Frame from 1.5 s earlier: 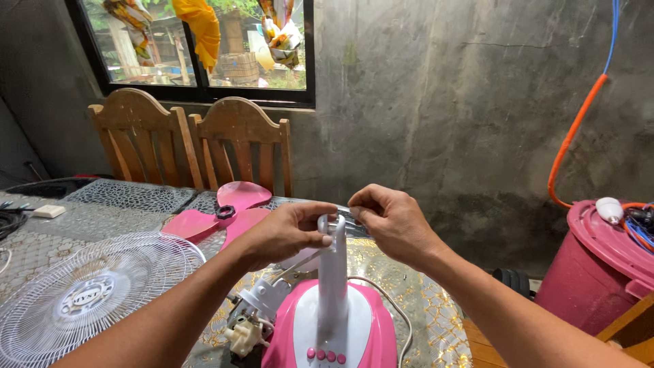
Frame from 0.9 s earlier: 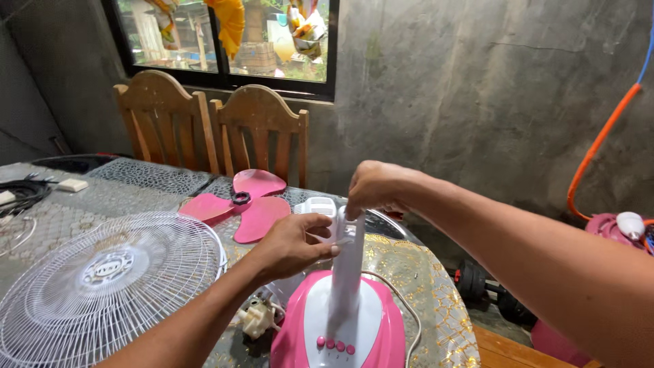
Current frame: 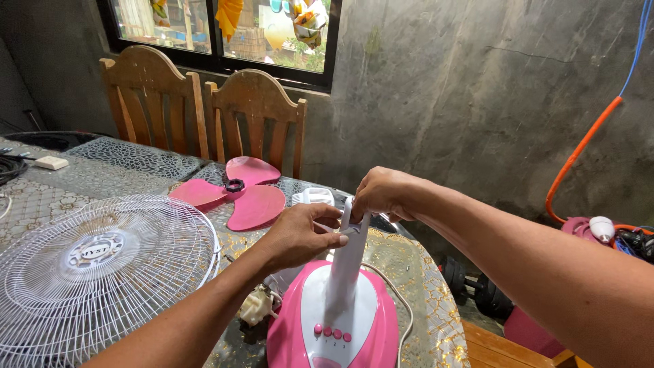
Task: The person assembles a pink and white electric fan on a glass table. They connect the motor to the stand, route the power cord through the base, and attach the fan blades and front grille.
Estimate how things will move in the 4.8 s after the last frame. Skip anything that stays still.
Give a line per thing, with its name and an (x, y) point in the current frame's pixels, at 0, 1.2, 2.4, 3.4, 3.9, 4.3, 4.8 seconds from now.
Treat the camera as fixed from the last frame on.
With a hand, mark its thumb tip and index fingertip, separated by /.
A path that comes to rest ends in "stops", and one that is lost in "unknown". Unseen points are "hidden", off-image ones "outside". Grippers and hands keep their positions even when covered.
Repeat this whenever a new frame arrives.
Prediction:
pink and white fan stand: (338, 296) (343, 298) (345, 293) (340, 294) (391, 256) (393, 198) (381, 170)
left hand: (344, 240)/(343, 219) (337, 251)/(335, 229) (353, 200)/(358, 189) (325, 180)/(340, 195) (269, 186)/(282, 194) (250, 223)/(267, 225) (262, 227)/(278, 221)
right hand: (352, 219)/(356, 214) (355, 225)/(361, 214) (356, 197)/(353, 205) (330, 265)/(323, 241) (319, 247)/(311, 216) (315, 243)/(293, 220) (314, 234)/(292, 217)

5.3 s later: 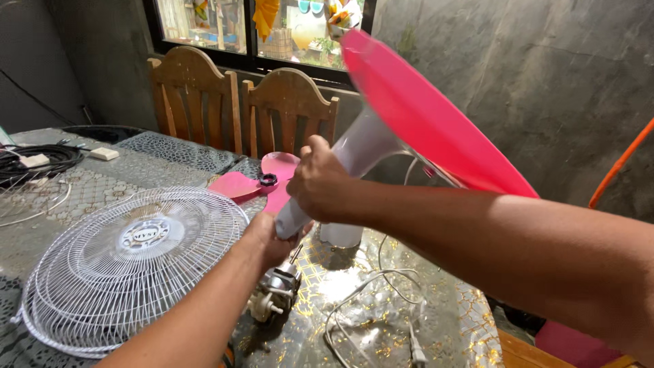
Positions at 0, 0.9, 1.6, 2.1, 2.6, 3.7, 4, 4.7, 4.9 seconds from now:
pink and white fan stand: (383, 133) (414, 207) (403, 216) (393, 226) (376, 234) (376, 261) (375, 267) (374, 266) (374, 279)
fan motor with white bracket: (274, 291) (274, 291) (274, 291) (274, 291) (295, 278) (307, 269) stops
white power cord: (373, 307) (373, 307) (393, 335) (374, 345) (395, 353) (412, 344) (402, 344) (390, 338) (374, 329)
left hand: (287, 215)/(304, 212) (332, 256)/(329, 264) (364, 302)/(350, 295) (350, 337)/(335, 328) (357, 349)/(345, 343) (377, 326)/(367, 323) (373, 314)/(362, 306) (365, 295)/(359, 285) (369, 254)/(375, 252)
right hand: (307, 196)/(309, 195) (335, 209)/(318, 175) (327, 218)/(313, 180) (317, 220)/(321, 175) (311, 211)/(328, 171) (358, 218)/(376, 190) (365, 225)/(380, 207) (366, 235)/(377, 217) (374, 258)/(390, 255)

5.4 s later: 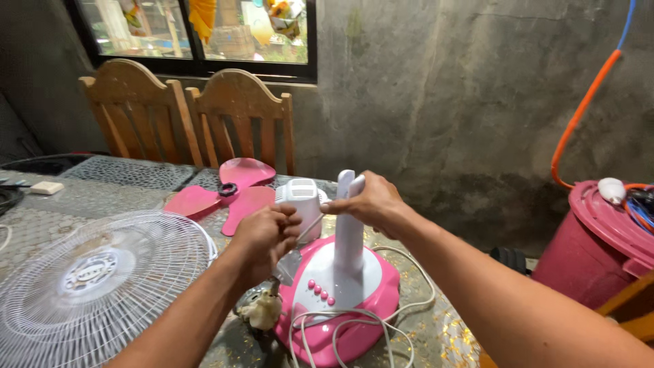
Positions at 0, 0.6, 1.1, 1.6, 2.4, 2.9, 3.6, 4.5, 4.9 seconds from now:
pink and white fan stand: (345, 271) (338, 271) (316, 277) (315, 276) stops
fan motor with white bracket: (261, 305) (254, 307) (233, 315) (234, 321) stops
left hand: (287, 211)/(294, 211) (277, 295)/(260, 282) (251, 298)/(234, 283) (253, 227)/(260, 246) (213, 160)/(276, 178) (162, 166)/(242, 179) (148, 263)/(161, 263) (124, 297)/(116, 281) (131, 316)/(119, 286)
right hand: (324, 209)/(353, 194) (324, 208)/(335, 197) (304, 216)/(305, 191) (303, 220)/(317, 200) (268, 212)/(262, 204) (215, 211)/(217, 206) (174, 260)/(178, 255) (158, 259)/(167, 259) (173, 255)/(185, 258)

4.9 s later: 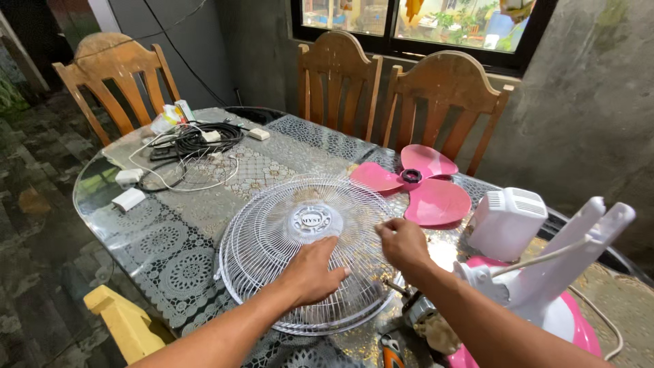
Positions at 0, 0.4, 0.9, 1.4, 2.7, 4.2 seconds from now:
left hand: (348, 268)/(333, 237) (348, 288)/(334, 242) (353, 331)/(346, 250) (350, 334)/(352, 253) (346, 324)/(357, 257) (356, 320)/(362, 250)
right hand: (378, 225)/(381, 230) (393, 224)/(395, 233) (394, 216)/(395, 224) (397, 219)/(397, 226) (408, 224)/(406, 231) (408, 226)/(405, 232)

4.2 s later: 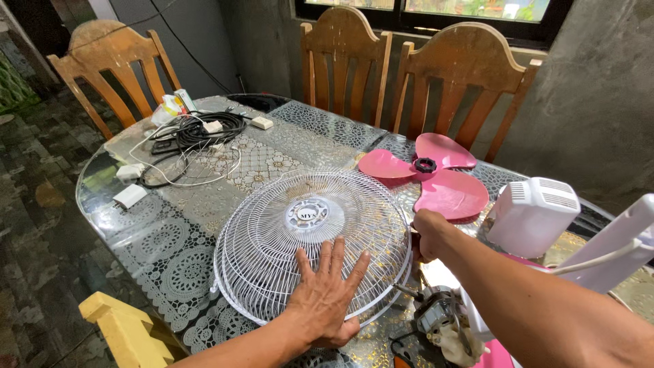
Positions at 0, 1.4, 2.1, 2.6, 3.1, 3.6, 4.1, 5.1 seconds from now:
white wire fan grille with open hub: (308, 215) (304, 206) (296, 198) (298, 198) (292, 204) (293, 207) (285, 201) (258, 176)
white wire fan grille with logo: (314, 220) (315, 223) (318, 219) (321, 217) (308, 228) (314, 230) (302, 225) (276, 211)
left hand: (355, 325)/(361, 250) (262, 249)/(233, 297) (255, 242)/(249, 278) (252, 242)/(245, 274) (372, 256)/(347, 193) (360, 311)/(381, 286) (351, 308)/(377, 271) (320, 279)/(346, 239)
right hand: (415, 219)/(412, 226) (405, 223)/(406, 233) (400, 214)/(397, 228) (410, 212)/(405, 225) (413, 205)/(408, 210) (416, 245)/(407, 255) (412, 253)/(405, 265) (350, 274)/(359, 279)

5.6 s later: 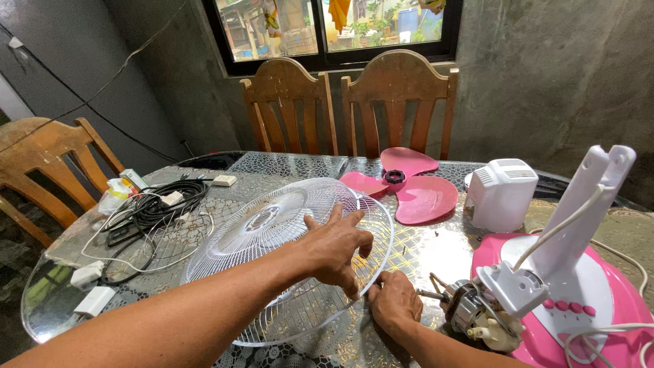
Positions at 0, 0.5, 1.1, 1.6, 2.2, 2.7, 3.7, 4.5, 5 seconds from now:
white wire fan grille with open hub: (262, 219) (266, 226) (271, 240) stops
left hand: (352, 301)/(364, 256) (358, 313)/(368, 268) (359, 322)/(375, 285) (414, 286)/(403, 254) (557, 187)/(541, 181) (622, 194)/(610, 182) (607, 138)/(575, 163) (560, 128)/(539, 141) (553, 136)/(536, 152)
right hand: (369, 290)/(372, 280) (388, 299)/(396, 300) (412, 307)/(420, 309) (445, 265)/(456, 266) (564, 171)/(545, 178) (597, 173)/(568, 164) (634, 119)/(601, 129) (602, 138)/(583, 117) (578, 157)/(568, 132)

